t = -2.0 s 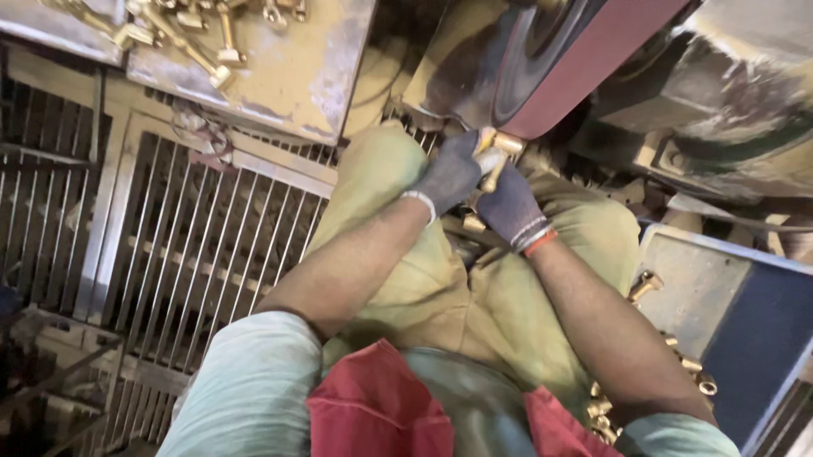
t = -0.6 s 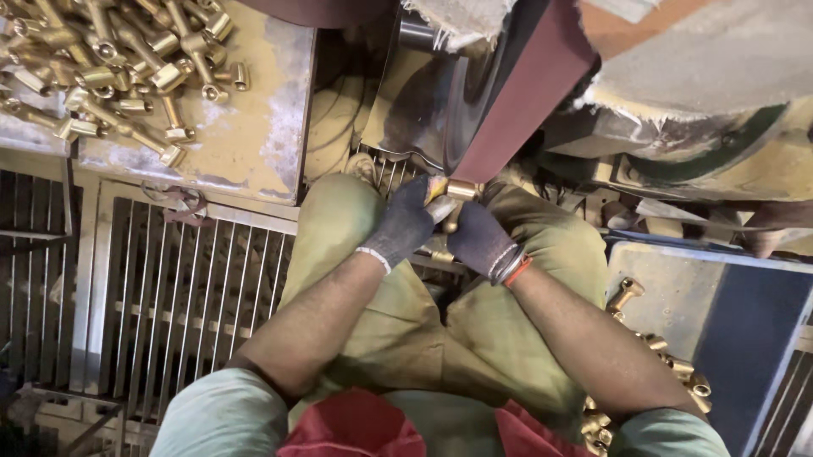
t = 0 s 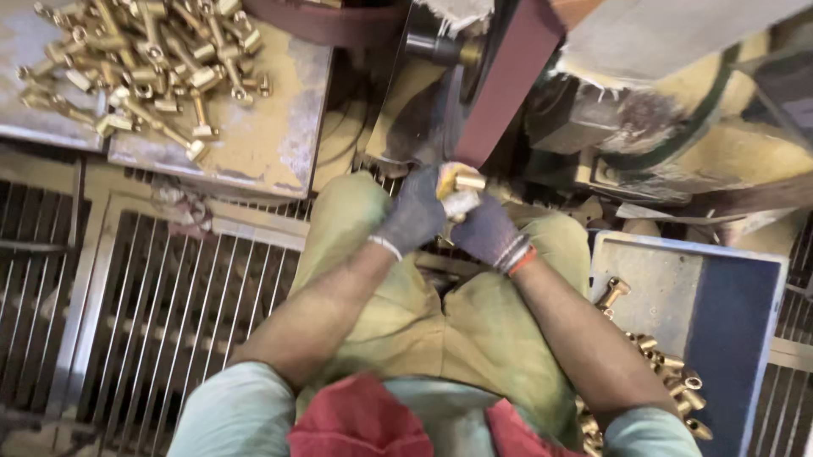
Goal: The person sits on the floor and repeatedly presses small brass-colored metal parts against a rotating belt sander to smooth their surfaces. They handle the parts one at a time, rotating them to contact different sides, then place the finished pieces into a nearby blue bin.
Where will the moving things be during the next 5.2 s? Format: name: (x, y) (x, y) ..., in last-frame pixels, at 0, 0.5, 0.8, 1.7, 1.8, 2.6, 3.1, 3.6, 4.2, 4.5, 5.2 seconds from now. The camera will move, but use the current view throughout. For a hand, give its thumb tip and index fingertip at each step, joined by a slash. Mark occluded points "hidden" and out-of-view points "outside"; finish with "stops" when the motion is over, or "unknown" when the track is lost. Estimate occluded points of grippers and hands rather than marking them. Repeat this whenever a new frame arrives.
brass pipe fitting: (456, 213) (484, 277) (475, 258) (444, 215) (455, 225) (441, 208) (442, 206) (439, 215) (443, 208) (446, 208) (464, 235)
left hand: (472, 199)/(474, 185) (463, 255)/(451, 213) (470, 243)/(485, 211) (450, 193)/(458, 179) (450, 206)/(459, 181) (436, 173)/(439, 182) (450, 179)/(455, 167) (443, 189)/(451, 181) (441, 180)/(444, 179) (441, 188)/(437, 174) (460, 211)/(474, 179)
right hand: (445, 222)/(444, 209) (471, 296)/(455, 265) (445, 267)/(452, 242) (443, 230)/(438, 202) (458, 233)/(453, 216) (443, 217)/(434, 209) (423, 220)/(434, 189) (415, 227)/(417, 198) (431, 222)/(430, 216) (444, 221)/(452, 206) (476, 278)/(435, 260)

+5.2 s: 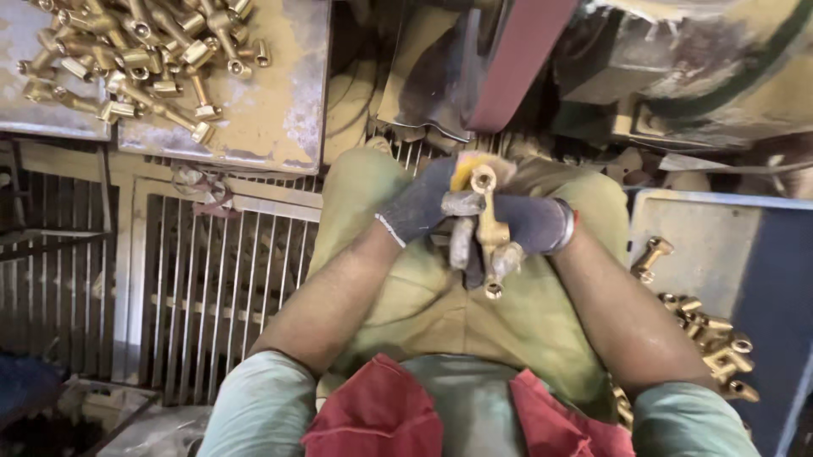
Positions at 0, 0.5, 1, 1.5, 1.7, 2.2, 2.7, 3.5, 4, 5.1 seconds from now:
brass pipe fitting: (489, 231) (471, 200) (458, 191) (459, 196) (464, 194) (452, 204) (458, 191) (457, 195) (451, 207) (531, 256)
left hand: (484, 206)/(500, 171) (468, 188)/(479, 162) (461, 160)/(462, 164) (462, 166)/(463, 160) (464, 174)/(457, 157) (453, 173)/(451, 171) (453, 171)/(446, 160) (454, 161)/(456, 161) (449, 169)/(452, 166) (481, 215)/(503, 210)
right hand: (502, 278)/(458, 257) (462, 211)/(457, 193) (447, 191)/(435, 178) (443, 210)/(440, 188) (458, 201)/(449, 190) (438, 212)/(431, 196) (446, 209)/(442, 190) (444, 203)/(435, 193) (442, 203)/(432, 183) (523, 300)/(509, 223)

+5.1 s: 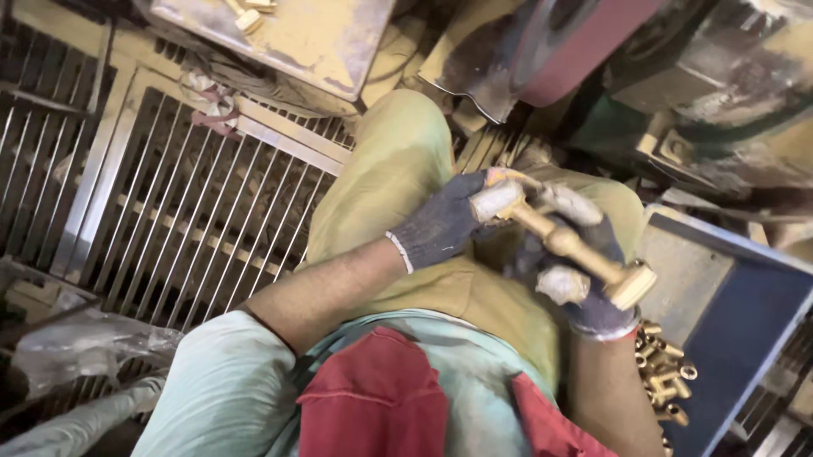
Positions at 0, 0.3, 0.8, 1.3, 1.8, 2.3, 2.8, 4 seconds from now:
brass pipe fitting: (563, 240) (593, 167) (532, 142) (531, 147) (602, 212) (570, 137) (539, 131) (508, 262)
left hand: (516, 190)/(537, 191) (522, 184)/(540, 158) (500, 147)/(502, 149) (501, 140)/(508, 141) (509, 224)/(517, 163) (511, 163)/(515, 146) (502, 133)/(500, 138) (493, 216)/(521, 199)
right hand: (553, 279)/(552, 199) (557, 170)/(557, 159) (540, 119)/(526, 124) (545, 119)/(528, 124) (611, 224)/(573, 197) (587, 107)/(550, 131) (551, 112)/(529, 120) (525, 296)/(500, 243)

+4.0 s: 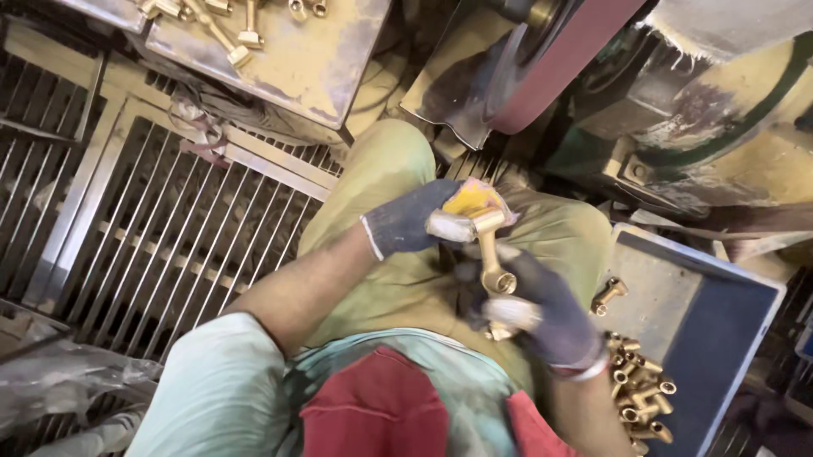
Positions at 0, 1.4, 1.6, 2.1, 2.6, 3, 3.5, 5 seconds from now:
brass pipe fitting: (494, 275) (519, 161) (518, 173) (589, 233) (530, 159) (517, 163) (529, 176) hidden
left hand: (480, 232)/(505, 217) (485, 160)/(488, 163) (495, 162)/(493, 173) (500, 232)/(516, 201) (492, 169)/(492, 162) (485, 167)/(486, 166) (492, 172)/(496, 163) (362, 175)/(371, 164)
right hand: (510, 307)/(486, 259) (524, 144)/(507, 145) (545, 162)/(517, 164) (623, 255)/(564, 194) (534, 136)/(509, 151) (529, 146)/(513, 153) (545, 163)/(528, 163) (514, 199)/(522, 192)

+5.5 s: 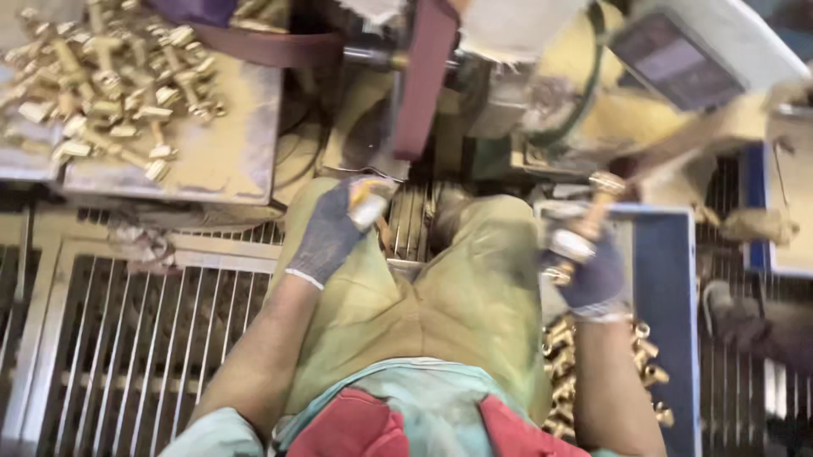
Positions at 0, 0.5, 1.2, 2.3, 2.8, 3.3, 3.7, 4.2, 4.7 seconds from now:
brass pipe fitting: (583, 230) (494, 225) (445, 218) (439, 212) (472, 220) (472, 229) (457, 225) (455, 220) (470, 222)
left hand: (382, 204)/(387, 186) (498, 216)/(502, 185) (460, 187)/(463, 185) (418, 163)/(440, 168) (476, 198)/(483, 187) (473, 213)/(484, 188) (464, 195)/(464, 191) (460, 180)/(462, 187) (468, 194)/(473, 182)
right hand: (603, 219)/(593, 228) (481, 224)/(481, 203) (437, 220)/(443, 208) (564, 204)/(486, 179) (463, 242)/(460, 199) (452, 236)/(456, 218) (439, 226)/(441, 198) (450, 200)/(445, 190) (467, 230)/(467, 228)

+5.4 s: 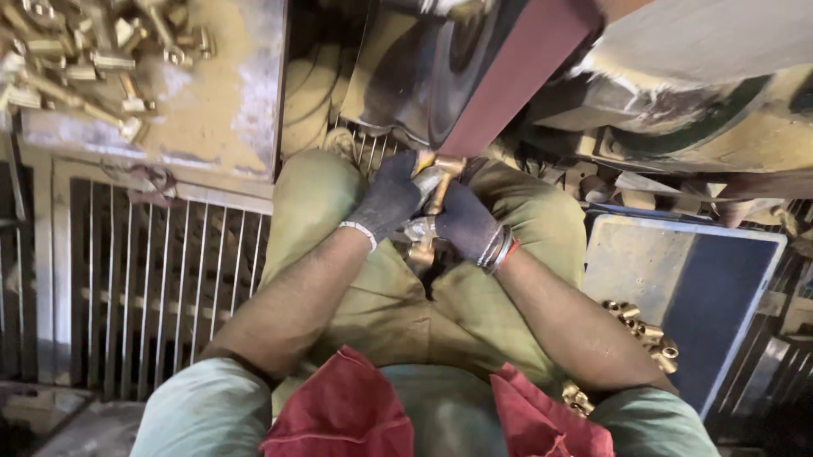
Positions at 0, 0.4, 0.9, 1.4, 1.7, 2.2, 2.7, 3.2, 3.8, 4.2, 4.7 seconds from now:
brass pipe fitting: (433, 211) (428, 206) (421, 184) (419, 203) (421, 204) (452, 244) (451, 212) (444, 186) (449, 204) stops
left hand: (436, 176)/(434, 165) (428, 173)/(429, 162) (420, 145)/(423, 149) (427, 161)/(430, 158) (429, 155)/(430, 151) (474, 237)/(470, 197) (449, 184)/(451, 178) (440, 160)/(442, 164) (452, 180)/(454, 166) (448, 162)/(451, 165) (451, 165)/(450, 151)
right hand: (415, 227)/(418, 207) (413, 233)/(414, 203) (397, 190)/(388, 173) (398, 213)/(400, 186) (404, 212)/(399, 187) (446, 278)/(428, 248) (438, 219)/(439, 198) (433, 220)/(427, 196) (445, 207)/(441, 188) (426, 212)/(421, 190) (433, 204)/(434, 181)

